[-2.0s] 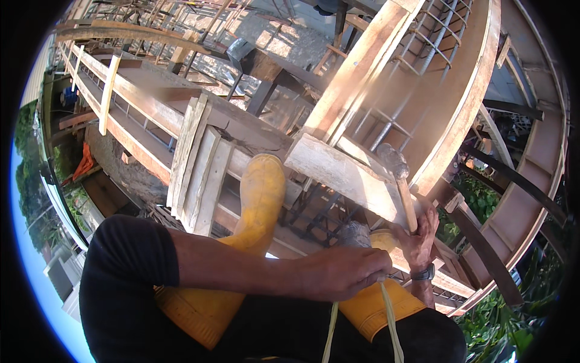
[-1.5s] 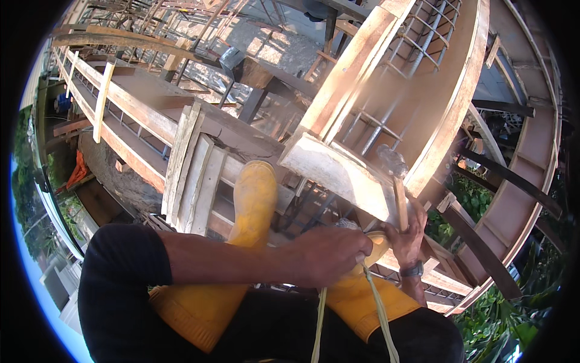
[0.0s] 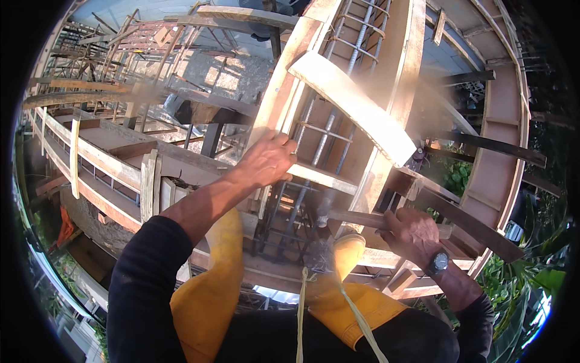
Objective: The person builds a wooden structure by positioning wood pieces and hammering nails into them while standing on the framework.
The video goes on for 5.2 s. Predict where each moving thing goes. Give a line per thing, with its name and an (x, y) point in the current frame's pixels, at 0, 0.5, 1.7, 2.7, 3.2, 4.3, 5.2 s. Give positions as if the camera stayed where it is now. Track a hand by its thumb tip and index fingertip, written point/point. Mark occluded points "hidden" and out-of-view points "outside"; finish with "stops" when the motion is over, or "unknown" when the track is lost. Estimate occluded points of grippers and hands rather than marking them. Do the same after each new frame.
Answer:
wooden-handled hammer: (352, 218) (357, 210) (387, 176) (470, 81) (424, 62) (403, 100) (408, 108)
short wide pale plank: (353, 104) (353, 104) (353, 104) (443, 49) (396, 49) (271, 107) (274, 107)
thin wooden spacer stick: (319, 177) (322, 172) (329, 150) (348, 106) (346, 108) stops
left hand: (285, 178)/(288, 161) (290, 176)/(288, 160) (306, 171)/(299, 154) (325, 119)/(321, 103) (321, 123)/(324, 102) (279, 102)/(267, 98) (308, 120)/(309, 102)
right hand: (384, 236)/(393, 224) (388, 230)/(396, 217) (404, 210)/(412, 201) (434, 111)/(452, 110) (406, 111)/(426, 99) (412, 120)/(410, 133) (419, 120)/(425, 130)

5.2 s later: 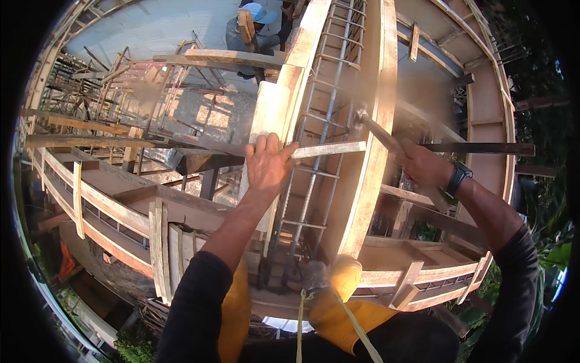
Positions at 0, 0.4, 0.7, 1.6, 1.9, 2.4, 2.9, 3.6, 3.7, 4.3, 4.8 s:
wooden-handled hammer: (385, 139) (382, 151) (377, 159) (383, 163) (373, 160) (341, 176) (382, 172) (403, 190) (382, 202) (376, 208) (375, 207)
short wide pale plank: (264, 152) (263, 154) (262, 153) (263, 152) (262, 152) (265, 152) (256, 158) (309, 238) (307, 239) (300, 235) (302, 236)
thin wooden spacer stick: (328, 150) (324, 162) stops
left hand: (296, 162)/(295, 145) (291, 161)/(295, 143) (291, 161)/(294, 144) (289, 161)/(295, 144) (291, 160)/(294, 144) (291, 162)/(290, 146) (273, 170)/(241, 145) (303, 255)/(325, 221) (305, 257)/(322, 220) (313, 256)/(315, 223) (311, 255)/(313, 222)
right hand: (397, 149)/(404, 156) (395, 160)/(403, 167) (396, 175)/(402, 177) (397, 179)/(403, 188) (391, 189)/(399, 190) (360, 213)/(365, 197) (380, 213)/(379, 207) (388, 230)/(394, 227) (375, 237)/(384, 228) (365, 243)/(376, 230) (362, 242)/(373, 234)

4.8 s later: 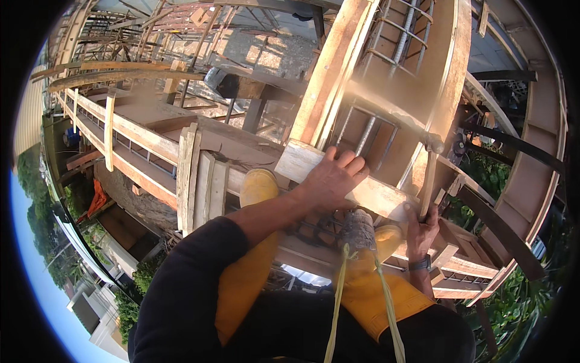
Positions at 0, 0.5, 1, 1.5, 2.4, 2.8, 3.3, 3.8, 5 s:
wooden-handled hammer: (430, 172) (429, 175) (431, 180) (430, 181) (438, 193) (418, 257) (414, 258) (419, 261) (428, 282)
short wide pale plank: (349, 183) (349, 187) (349, 188) (349, 188) (360, 191) (351, 188) (351, 189) (354, 189) (349, 185)
left hand: (353, 207)/(364, 170) (354, 210)/(361, 170) (349, 206)/(361, 171) (387, 181)/(391, 179) (395, 215)/(399, 209) (393, 219)/(398, 214) (393, 219)/(396, 216) (391, 207)/(397, 192) (397, 197)/(374, 186)
right hand: (408, 207)/(421, 201) (407, 210)/(417, 207) (405, 210)/(414, 211) (404, 211)/(412, 213) (416, 221)/(426, 217) (408, 276)/(412, 276) (409, 274)/(413, 270) (410, 276)/(416, 274) (415, 272)/(417, 270)

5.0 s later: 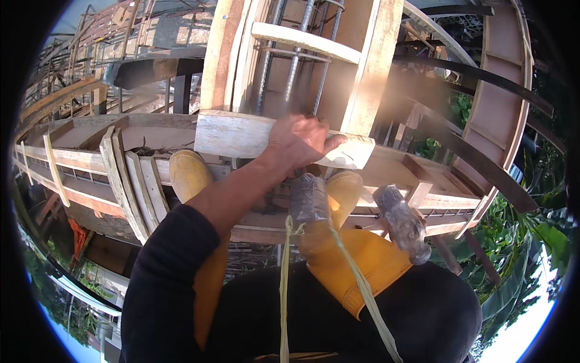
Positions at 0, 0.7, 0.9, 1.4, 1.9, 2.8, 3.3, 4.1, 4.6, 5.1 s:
wooden-handled hammer: (405, 229) (378, 186) (394, 209) (386, 187) (372, 146) (356, 138) (350, 145) (344, 142) (353, 140) (323, 135)
left hand: (343, 141)/(315, 134) (339, 141)/(312, 136) (342, 140)/(316, 135) (310, 174)/(307, 154) (303, 277)/(301, 262) (321, 202)/(319, 185) (300, 228)/(297, 210) (298, 261)/(310, 251) (214, 156)/(212, 139) (204, 142)/(200, 135)
right hand: (386, 221)/(389, 217) (380, 207)/(383, 207) (382, 213)/(387, 213) (373, 201)/(378, 205) (368, 173)/(379, 171) (356, 157)/(359, 159) (354, 173)/(364, 167) (350, 168)/(360, 161) (355, 168)/(363, 156) (335, 167)/(349, 150)

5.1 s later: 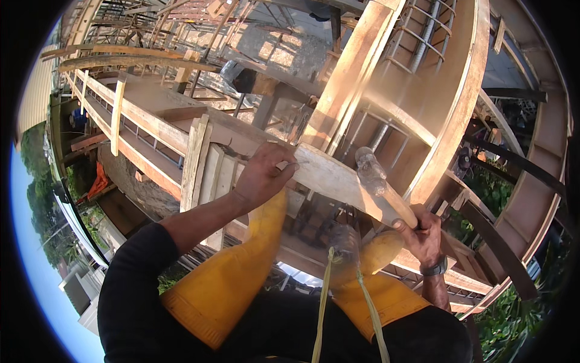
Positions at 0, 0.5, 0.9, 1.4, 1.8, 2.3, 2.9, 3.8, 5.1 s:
wooden-handled hammer: (390, 195) (373, 196) (370, 190) (376, 212) (391, 183) (359, 198) (358, 226) (304, 97) (313, 46)
metal nail: (300, 163) (307, 165) (313, 167) (314, 164) hidden hidden hidden hidden hidden
left hand: (293, 166)/(293, 159) (304, 168)/(302, 161) (311, 170)/(308, 163) (306, 167)/(308, 159) (297, 159)/(293, 145) (299, 161)/(299, 154) (296, 163)/(297, 154) (294, 163)/(299, 146) (294, 164)/(298, 148)
right hand: (392, 224)/(405, 213) (380, 226)/(390, 215) (378, 221)/(383, 206) (372, 229)/(381, 214) (392, 216)/(393, 213) (368, 231)/(378, 217) (367, 240)/(377, 222) (357, 152)/(364, 126) (315, 31)/(319, 22)

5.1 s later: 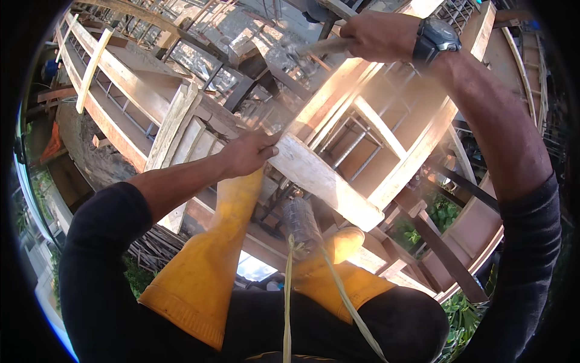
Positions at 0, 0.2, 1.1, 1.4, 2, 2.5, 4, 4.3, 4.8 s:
wooden-handled hammer: (328, 47) (313, 27) (367, 41) (410, 75) (363, 86) (335, 69) (341, 173) (337, 171) (382, 178)
left hand: (271, 152)/(275, 138) (274, 151)/(280, 136) (290, 86)/(292, 101) (310, 96)/(323, 109) (310, 99)/(326, 109) (303, 105)/(316, 113) (313, 108)/(320, 108) stops
right hand: (336, 35)/(340, 29) (340, 32)/(346, 25) (403, 78)/(406, 70) (423, 122)/(423, 115) (392, 125)/(393, 109) (365, 69)/(366, 59) (359, 194)/(366, 195) (355, 194)/(362, 191) (358, 192)/(363, 189)

